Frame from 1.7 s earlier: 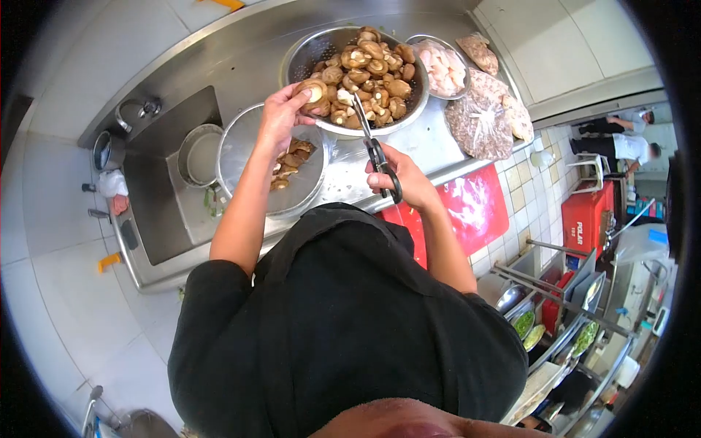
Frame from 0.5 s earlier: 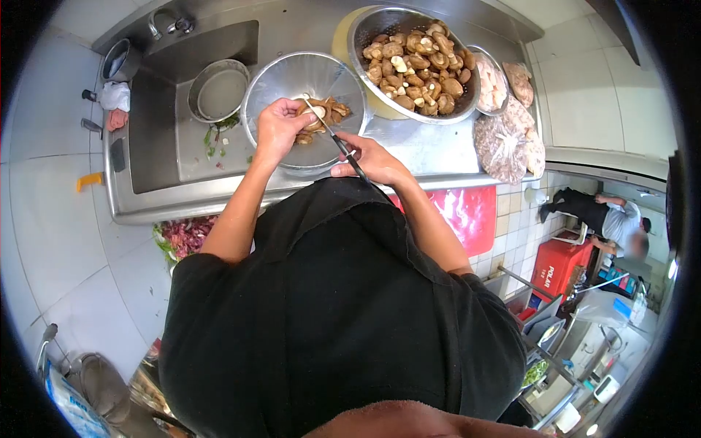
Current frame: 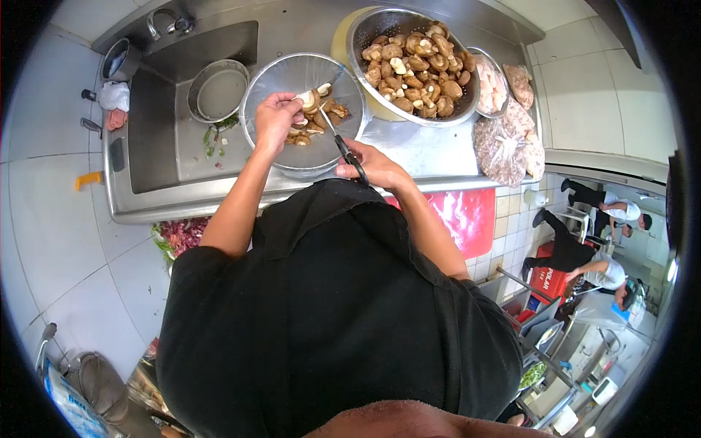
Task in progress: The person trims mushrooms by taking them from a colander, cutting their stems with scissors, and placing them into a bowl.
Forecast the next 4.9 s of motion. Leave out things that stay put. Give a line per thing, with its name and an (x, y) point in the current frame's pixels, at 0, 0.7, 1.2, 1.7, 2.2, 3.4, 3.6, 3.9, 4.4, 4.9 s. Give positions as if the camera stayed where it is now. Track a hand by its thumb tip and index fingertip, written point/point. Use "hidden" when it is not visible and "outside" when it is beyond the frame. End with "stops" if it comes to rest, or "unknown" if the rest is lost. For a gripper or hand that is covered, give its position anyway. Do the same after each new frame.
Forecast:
black-handled scissors: (338, 140) (387, 153) (451, 180) (438, 125) (440, 123) (401, 132) (375, 137) (354, 146) (343, 148) (336, 148)
brown shiitake mushroom: hidden hidden hidden (418, 80) (398, 68) (359, 73) (341, 87) (326, 104) (314, 113) (308, 120)
left hand: (301, 100)/(297, 97) (360, 78)/(354, 66) (424, 70)/(405, 62) (417, 88)/(415, 70) (396, 69)/(395, 56) (355, 73)/(352, 62) (340, 85)/(331, 75) (320, 104)/(312, 97) (313, 115)/(309, 109) (306, 122)/(302, 118)
right hand: (335, 173)/(339, 143) (380, 178)/(382, 153) (443, 209)/(448, 177) (427, 159)/(449, 126) (424, 147)/(429, 129) (386, 167)/(399, 124) (365, 179)/(376, 134) (347, 188)/(356, 144) (334, 184)/(341, 145) (332, 181)/(337, 147)

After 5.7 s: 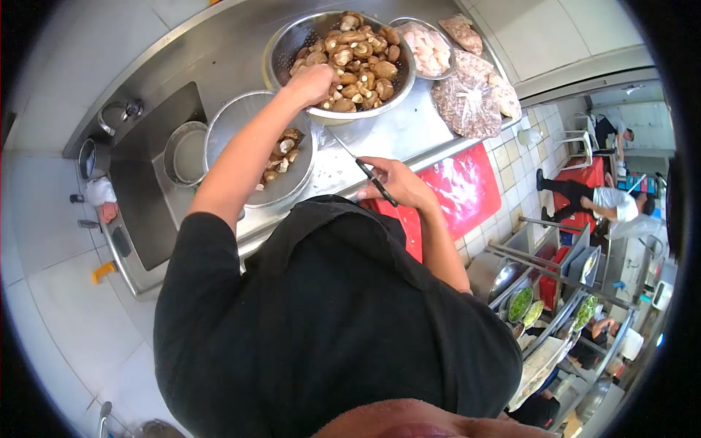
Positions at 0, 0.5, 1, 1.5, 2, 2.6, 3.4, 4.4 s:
black-handled scissors: (359, 163) (372, 120) (355, 123) (321, 150) (329, 159) (403, 157) (361, 135) (323, 160)
brown shiitake mushroom: hidden (335, 76) (327, 92) (287, 109) (267, 143) hidden hidden hidden
brown shiitake mushroom: hidden hidden hidden hidden hidden (353, 92) (305, 90) (258, 145)
left hand: (328, 90)/(332, 82) (328, 70)/(334, 69) (323, 90)/(322, 85) (282, 112)/(275, 110) (273, 147)/(267, 140) (347, 96)/(344, 92) (299, 90)/(298, 86) (264, 145)/(249, 138)
right hand: (361, 196)/(361, 163) (363, 155)/(385, 114) (355, 158)/(367, 116) (321, 191)/(323, 148) (330, 191)/(331, 156) (392, 190)/(400, 155) (353, 176)/(356, 138) (321, 189)/(324, 160)

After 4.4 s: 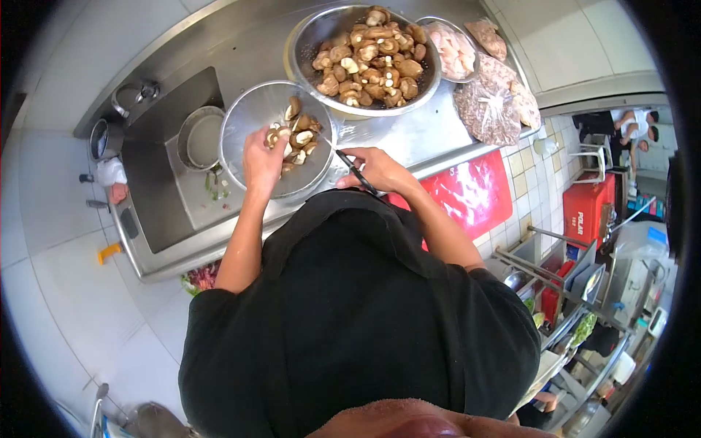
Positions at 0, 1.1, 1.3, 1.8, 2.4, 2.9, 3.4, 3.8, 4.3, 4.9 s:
black-handled scissors: (343, 157) (401, 123) (389, 119) (386, 120) (366, 140) (320, 158) (397, 163) (445, 168) (413, 117) (391, 122)
brown shiitake mushroom: hidden (356, 64) (356, 71) (353, 84) (320, 86) (284, 133) hidden hidden hidden hidden
brown shiitake mushroom: hidden hidden hidden hidden hidden hidden hidden (416, 69) (388, 74) (364, 78)
left hand: (283, 136)/(267, 128) (347, 63)/(353, 52) (344, 75)/(344, 62) (351, 84)/(353, 81) (315, 88)/(309, 82) (282, 135)/(279, 134) (377, 83)/(375, 73) (422, 72)/(408, 64) (387, 90)/(383, 59) (367, 91)/(356, 67)
right hand: (340, 186)/(343, 156) (391, 163)/(407, 121) (380, 158)/(401, 116) (382, 160)/(398, 115) (359, 180)/(364, 136) (324, 192)/(319, 153) (396, 197)/(394, 160) (436, 195)/(441, 163) (407, 155)/(424, 116) (380, 162)/(400, 119)

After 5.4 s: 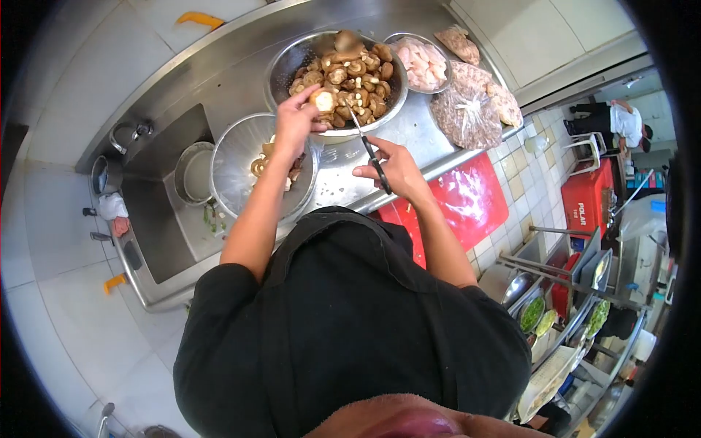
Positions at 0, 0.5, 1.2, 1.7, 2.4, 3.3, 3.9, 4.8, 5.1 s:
black-handled scissors: (367, 147) (305, 164) (339, 166) (388, 142) (348, 138) (296, 176) (367, 161) (350, 133) (343, 133)
brown shiitake mushroom: (322, 101) (274, 134) hidden hidden hidden hidden hidden hidden hidden
brown shiitake mushroom: hidden hidden hidden (310, 81) (318, 106) (271, 154) hidden hidden hidden
brown shiitake mushroom: hidden hidden hidden hidden hidden hidden (333, 75) (315, 91) (320, 94)
left hand: (320, 107)/(319, 85) (272, 138)/(263, 134) (290, 110)/(279, 100) (313, 90)/(309, 76) (321, 120)/(310, 97) (267, 158)/(261, 156) (337, 73)/(326, 65) (320, 100)/(311, 79) (323, 105)/(312, 86)
right hand: (355, 176)/(367, 140) (308, 204)/(309, 160) (339, 200)/(341, 165) (378, 175)/(389, 140) (348, 174)/(354, 130) (300, 214)/(297, 173) (371, 197)/(369, 162) (338, 172)/(356, 128) (329, 168)/(350, 127)

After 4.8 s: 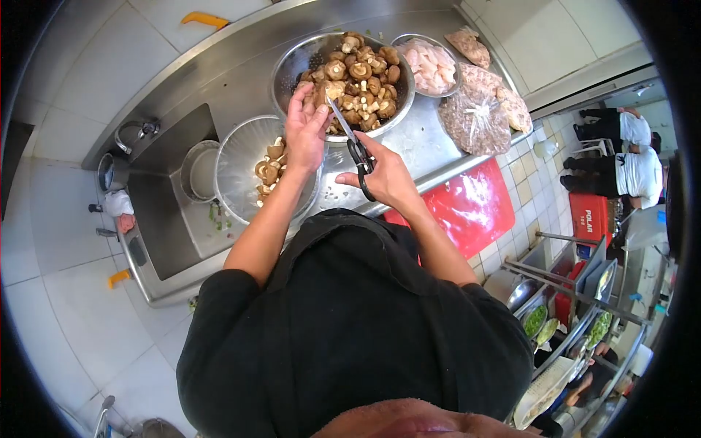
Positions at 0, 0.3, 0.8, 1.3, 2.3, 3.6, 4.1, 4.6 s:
black-handled scissors: (353, 140) (346, 140) (336, 158) (293, 186) (293, 194) (377, 138) (367, 147) (366, 156)
brown shiitake mushroom: (318, 96) (323, 99) (283, 114) (263, 165) (258, 174) hidden hidden hidden
brown shiitake mushroom: hidden hidden hidden hidden hidden (341, 101) (333, 115) (321, 116)
left hand: (322, 106)/(314, 84) (326, 111)/(315, 91) (279, 118)/(278, 104) (260, 167)/(259, 164) (255, 177)/(255, 175) (340, 109)/(335, 93) (332, 124)/(325, 109) (315, 114)/(314, 100)
right hand: (339, 181)/(359, 135) (330, 176)/(354, 133) (328, 198)/(338, 156) (293, 221)/(296, 181) (292, 223)/(297, 195) (375, 175)/(389, 132) (364, 184)/(374, 146) (354, 185)/(365, 152)

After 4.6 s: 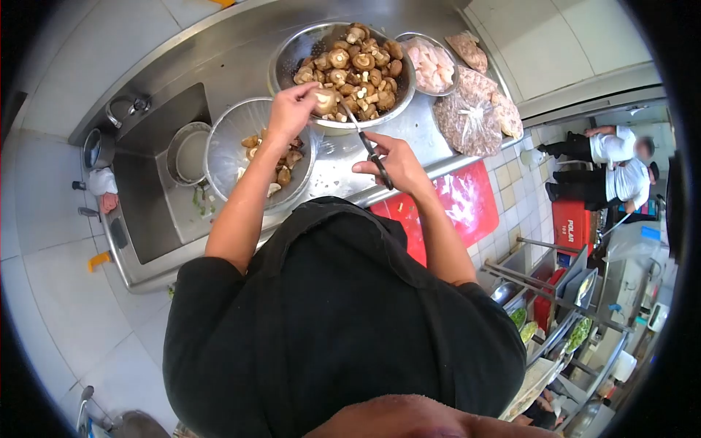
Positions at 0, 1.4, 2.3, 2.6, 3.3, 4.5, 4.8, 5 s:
black-handled scissors: (366, 143) (288, 186) (293, 191) (339, 185) (366, 134) (298, 173) (335, 172) (363, 172)
brown shiitake mushroom: (323, 101) (254, 167) (256, 174) hidden hidden hidden hidden hidden
brown shiitake mushroom: hidden hidden hidden hidden (331, 83) (274, 146) hidden hidden
left hand: (318, 98)/(317, 85) (255, 172)/(250, 166) (255, 176)/(251, 173) (294, 106)/(293, 92) (327, 77)/(325, 78) (267, 153)/(265, 150) (278, 137)/(271, 127) (345, 111)/(341, 98)
right hand: (354, 170)/(364, 140) (290, 220)/(295, 188) (291, 220)/(297, 189) (336, 218)/(339, 181) (353, 170)/(375, 128) (298, 207)/(300, 170) (330, 203)/(336, 171) (359, 204)/(364, 173)

